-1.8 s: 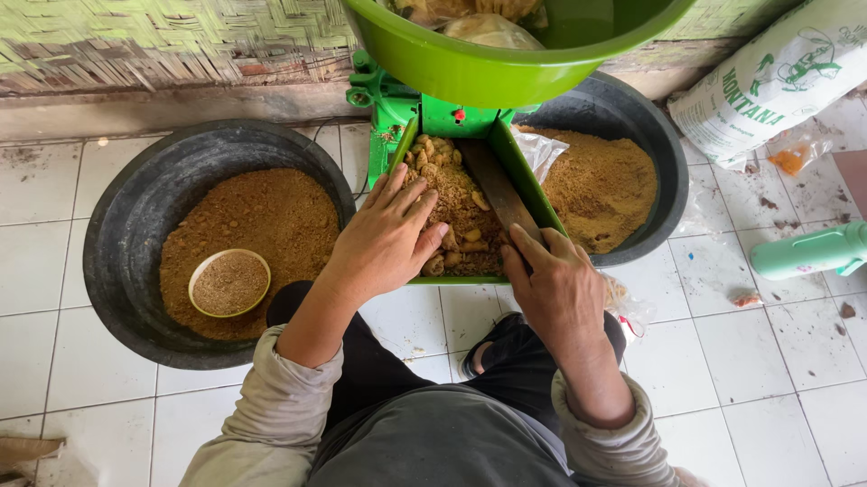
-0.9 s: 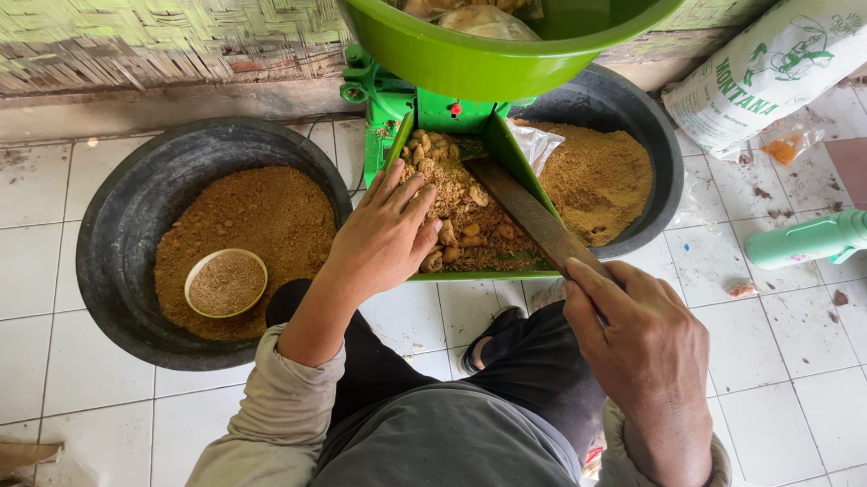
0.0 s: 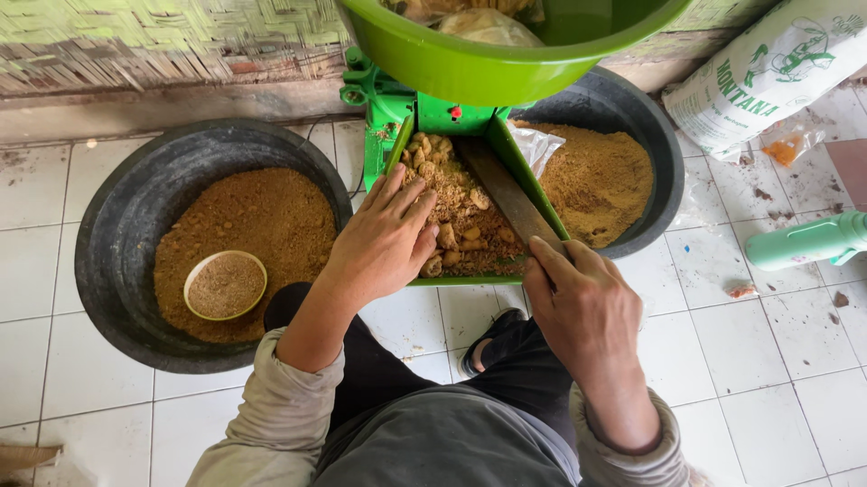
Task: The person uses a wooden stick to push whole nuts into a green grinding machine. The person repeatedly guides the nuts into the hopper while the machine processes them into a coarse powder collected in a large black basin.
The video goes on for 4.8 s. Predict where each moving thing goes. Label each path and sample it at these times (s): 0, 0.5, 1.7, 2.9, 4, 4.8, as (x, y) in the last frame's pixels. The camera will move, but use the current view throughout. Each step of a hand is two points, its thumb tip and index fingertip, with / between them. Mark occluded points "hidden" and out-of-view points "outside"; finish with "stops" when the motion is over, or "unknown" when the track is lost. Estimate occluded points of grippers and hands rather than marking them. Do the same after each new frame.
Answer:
flat wooden stick: (515, 206) (497, 191) (580, 251) (601, 267) (532, 215) (515, 200)
right hand: (534, 260)/(540, 240) (509, 241)/(514, 219) (656, 313)/(655, 289) (672, 344)/(677, 315) (570, 283)/(576, 258) (529, 263)/(539, 243)

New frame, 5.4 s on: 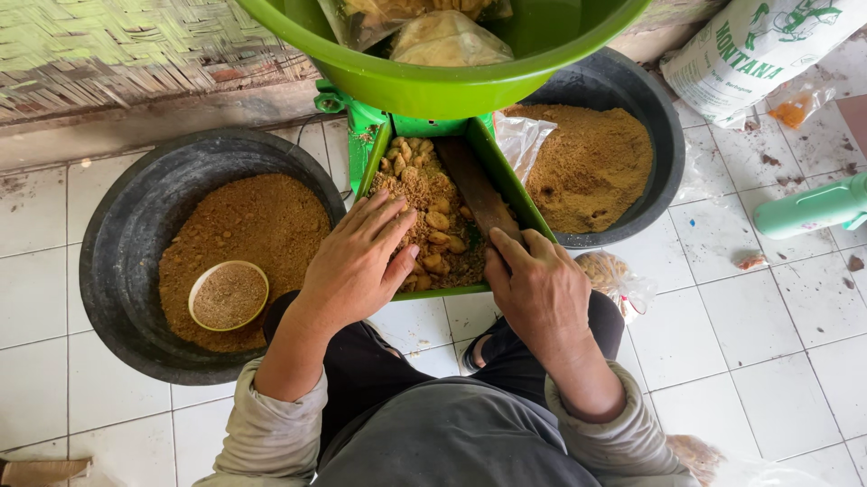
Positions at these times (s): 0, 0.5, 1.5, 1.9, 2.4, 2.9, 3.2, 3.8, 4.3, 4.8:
flat wooden stick: (480, 193) (477, 192) (533, 238) (512, 221) (479, 197) (475, 191) (519, 220) (550, 247) (519, 233) (495, 217)
right hand: (492, 253)/(498, 231) (493, 246)/(500, 222) (569, 289)/(573, 266) (547, 286)/(553, 262) (493, 253)/(501, 228) (492, 249)/(497, 222) (563, 276)/(568, 253) (602, 298)/(606, 273) (556, 297)/(562, 273) (529, 292)/(536, 263)

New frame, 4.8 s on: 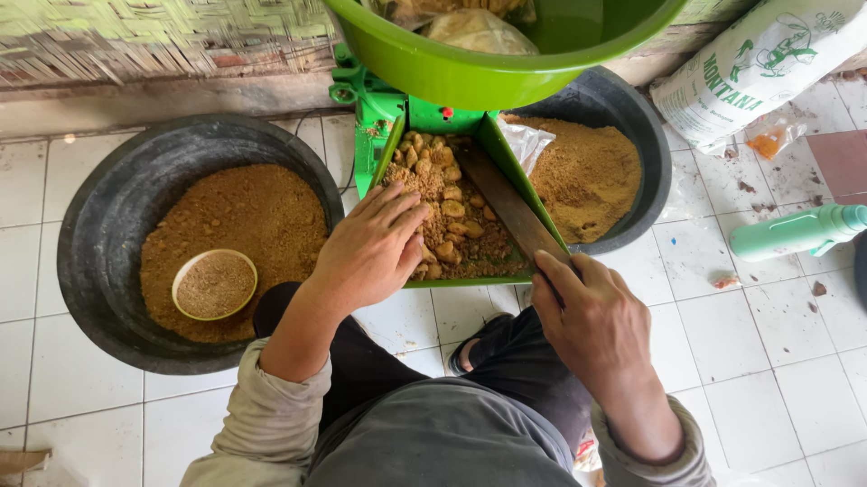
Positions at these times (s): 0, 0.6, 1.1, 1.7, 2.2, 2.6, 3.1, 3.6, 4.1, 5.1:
flat wooden stick: (513, 211) (501, 196) (498, 194) (489, 187) (533, 219) (562, 225) (578, 240) (640, 263) (652, 302) (525, 221)
left hand: (418, 237)/(420, 206) (417, 237)/(420, 204) (417, 236)/(420, 204) (417, 236)/(419, 202) (417, 237)/(421, 203) (421, 239)/(424, 203) (419, 207)/(420, 186) (467, 143)/(475, 140) (433, 221)/(435, 195) (434, 225)/(431, 188)
right hand: (542, 284)/(550, 257) (517, 257)/(523, 234) (511, 255)/(517, 234) (497, 243)/(505, 216) (569, 277)/(578, 254) (631, 282)/(634, 254) (667, 304)/(667, 279) (736, 351)/(730, 330) (725, 377)/(734, 344) (564, 284)/(571, 261)

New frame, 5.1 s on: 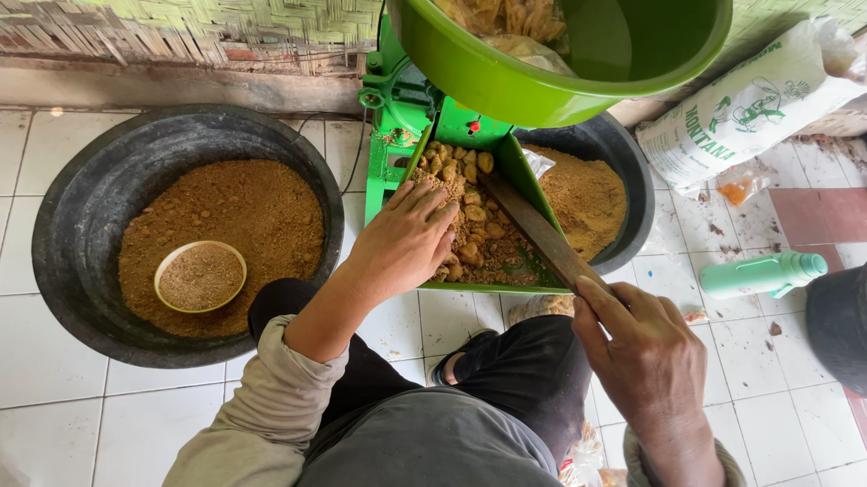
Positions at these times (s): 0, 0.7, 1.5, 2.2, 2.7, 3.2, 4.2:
flat wooden stick: (542, 237) (539, 230) (524, 219) (520, 212) (517, 208) stops
right hand: (573, 298)/(582, 277) (572, 298)/(581, 275) (545, 286)/(555, 262) (532, 271)/(542, 252) (527, 259)/(535, 240) (526, 258)/(531, 236) (521, 256)/(530, 233)

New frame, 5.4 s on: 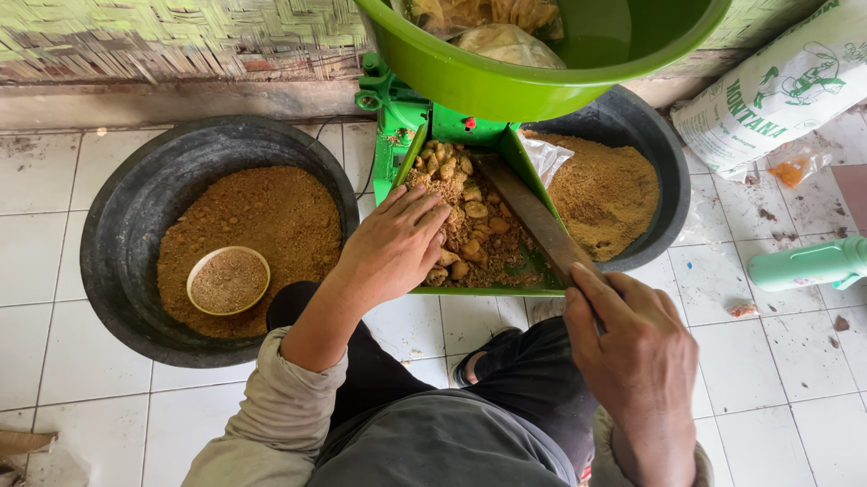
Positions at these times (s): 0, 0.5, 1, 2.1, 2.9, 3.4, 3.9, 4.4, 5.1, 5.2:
flat wooden stick: (539, 226) (516, 208) (563, 245) (533, 234) (506, 204) (500, 200) (498, 198) (537, 237) (623, 273) (624, 265)
right hand: (572, 292)/(580, 267) (535, 263)/(540, 242) (613, 319)/(620, 298) (556, 290)/(566, 268) (520, 260)/(526, 238) (504, 249)/(514, 225) (503, 248)/(512, 222) (572, 310)/(574, 286) (731, 359)/(719, 333) (751, 366)/(731, 338)

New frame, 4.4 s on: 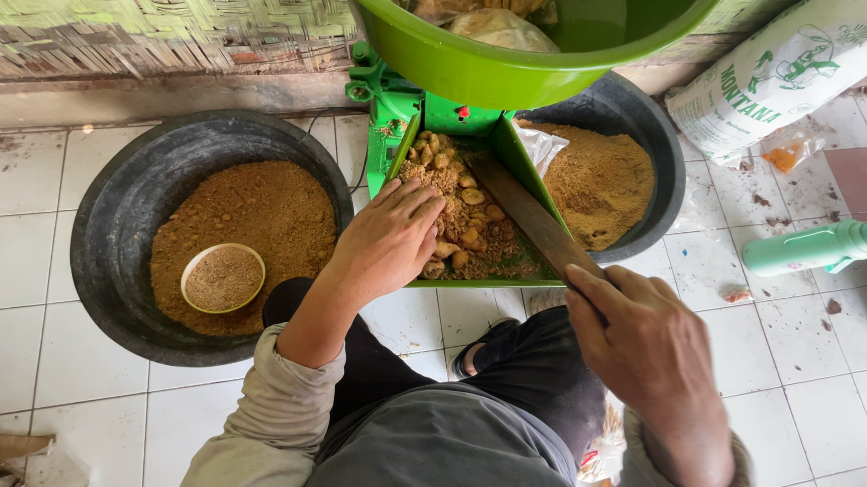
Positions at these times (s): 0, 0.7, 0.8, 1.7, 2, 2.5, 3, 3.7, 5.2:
flat wooden stick: (535, 225) (623, 258) (624, 250) (631, 245) (630, 249) (616, 251) (566, 233) (612, 192) (535, 246)
pile of whole nuts and crumbs: (458, 211) (462, 213) (463, 213) (443, 221) (448, 216) (463, 199) (474, 204) stops
left hand: (434, 229)/(436, 197) (433, 220)/(433, 194) (431, 216)/(432, 190) (458, 166)/(461, 171) (496, 219)/(498, 228) (441, 251)/(458, 262) (430, 232)/(440, 217) (451, 199)/(445, 163) (443, 192)/(434, 159)
right hand: (572, 296)/(574, 272) (734, 341)/(721, 316) (755, 348)/(734, 321) (686, 307)/(674, 292) (682, 307)/(669, 293) (662, 305)/(649, 291) (586, 285)/(572, 274) (591, 252)/(592, 235) (524, 276)/(537, 263)

